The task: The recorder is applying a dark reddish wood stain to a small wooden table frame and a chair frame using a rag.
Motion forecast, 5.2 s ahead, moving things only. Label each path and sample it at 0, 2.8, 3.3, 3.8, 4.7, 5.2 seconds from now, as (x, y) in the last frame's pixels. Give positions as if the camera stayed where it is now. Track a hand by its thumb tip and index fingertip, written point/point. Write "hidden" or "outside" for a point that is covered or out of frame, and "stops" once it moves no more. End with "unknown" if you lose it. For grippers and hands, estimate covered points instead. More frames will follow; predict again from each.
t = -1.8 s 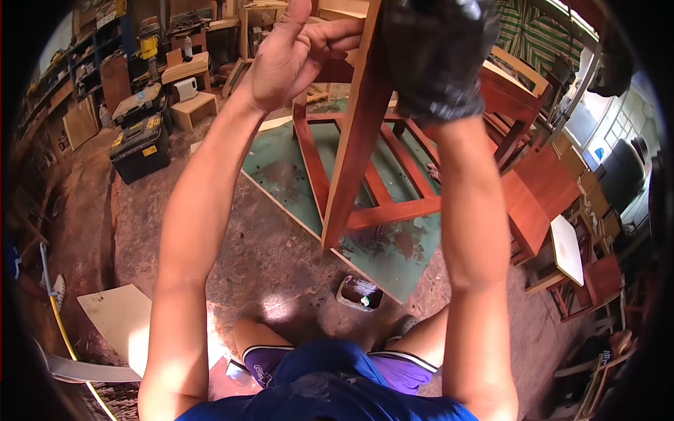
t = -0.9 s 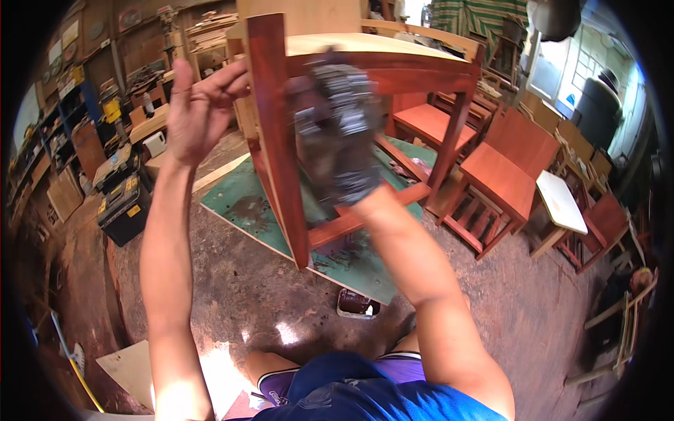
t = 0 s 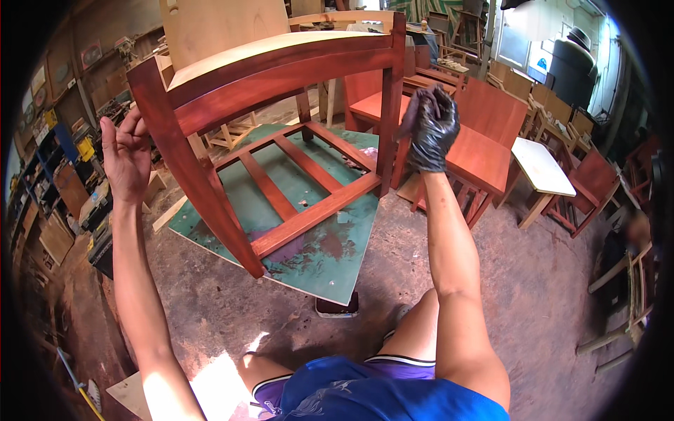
dark stain-soaked rag: (414, 111) (366, 143) (366, 143) hidden hidden hidden
pink-purple stained cloth: (364, 158) (364, 158) (383, 173) (376, 187) (376, 187) (388, 143)
left hand: (100, 123)/(148, 102) (72, 149)/(89, 139) unknown
right hand: (425, 95)/(431, 87) (369, 168)/(369, 164) (387, 170)/(386, 166) (362, 199)/(370, 179) (364, 190)/(371, 171) (380, 142)/(397, 128)

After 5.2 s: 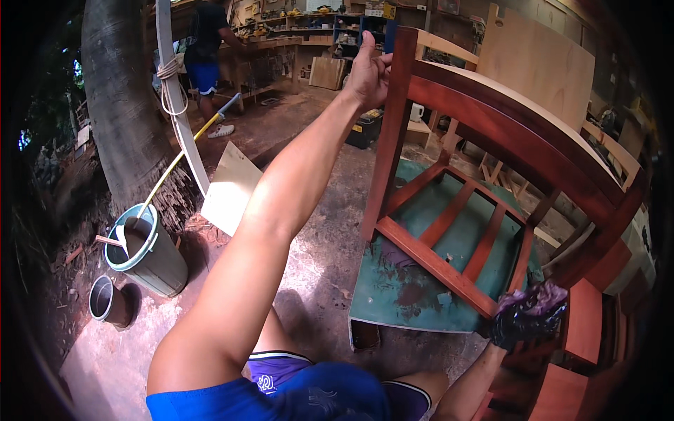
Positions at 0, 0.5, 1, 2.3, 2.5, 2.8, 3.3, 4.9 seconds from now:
pink-purple stained cloth: (535, 301) (516, 287) (542, 277) (599, 155) (470, 82) (558, 143) (410, 59) (388, 29)
left hand: (356, 31)/(406, 57) (347, 29)/(382, 44) (352, 31)/(387, 46) (351, 31)/(391, 46) (357, 31)/(399, 47) (352, 29)/(392, 47) (343, 32)/(402, 48) (362, 26)/(426, 64)
right hand: (535, 294)/(556, 304) (515, 289)/(528, 273) (549, 279)/(557, 263) (594, 160)/(610, 141) (481, 100)/(492, 79) (553, 152)/(556, 118) (412, 78)/(438, 36) (395, 2)/outside

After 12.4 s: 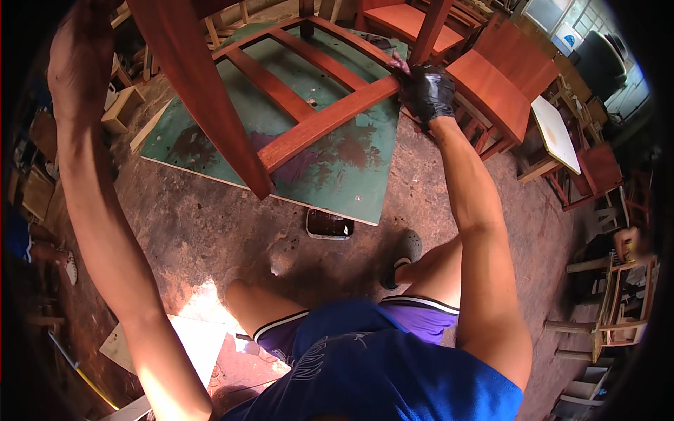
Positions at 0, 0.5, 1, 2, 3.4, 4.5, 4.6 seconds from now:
pink-purple stained cloth: (401, 66) (402, 107) (416, 115) (390, 134) (247, 151) (350, 165) (350, 165)
right hand: (397, 76)/(407, 71) (396, 99)/(416, 97) (413, 107)/(416, 103) (394, 121)/(387, 112) (261, 169)/(232, 164) (462, 81)/(464, 75) (468, 77)/(470, 73)

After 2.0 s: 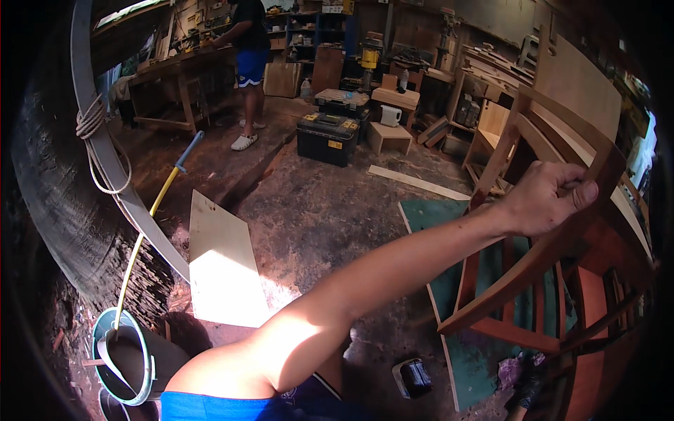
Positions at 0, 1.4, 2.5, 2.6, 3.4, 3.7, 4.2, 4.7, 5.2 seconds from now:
dark stain-soaked rag: (566, 302) (566, 302) (566, 302) (566, 302) (566, 302) (552, 297) (614, 308) hidden (648, 255)
pink-purple stained cloth: (512, 370) (474, 305) (486, 366) stops
left hand: (598, 189)/(585, 193) (563, 117)/(588, 168) (504, 85)/(522, 118) (511, 98)/(549, 140) unknown
right hand: (523, 364)/(526, 355) (472, 324)/(470, 307) (578, 371)/(582, 368) (583, 371)/(587, 369) (565, 318)/(566, 309) (549, 303)/(543, 294) (609, 312)/(605, 302) unknown

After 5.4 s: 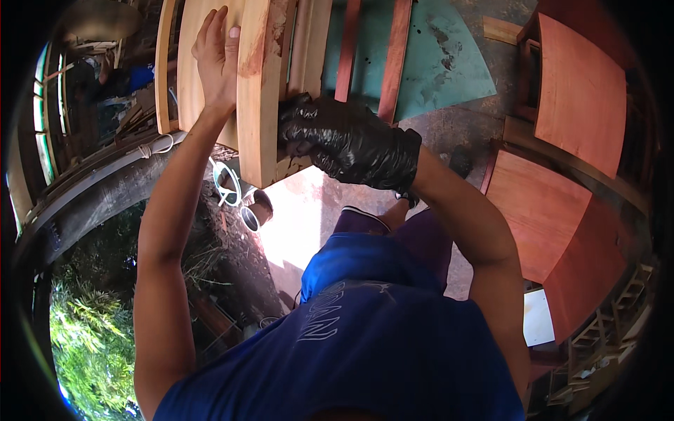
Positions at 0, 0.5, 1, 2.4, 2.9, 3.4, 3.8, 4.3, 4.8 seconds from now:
dark stain-soaked rag: (290, 121) (287, 84) (387, 83) outside outside (301, 1) outside outside outside
left hand: (246, 36)/(223, 9) (252, 48)/(219, 15) (234, 39)/(222, 16) (256, 40)/(230, 12) (257, 47)/(229, 16) (259, 48)/(222, 17) (262, 49)/(224, 17) (257, 52)/(228, 21) (264, 55)/(234, 19)
right hand: (311, 152)/(283, 137) (304, 104)/(282, 92) (386, 90)/(371, 59) outside outside outside outside outside outside

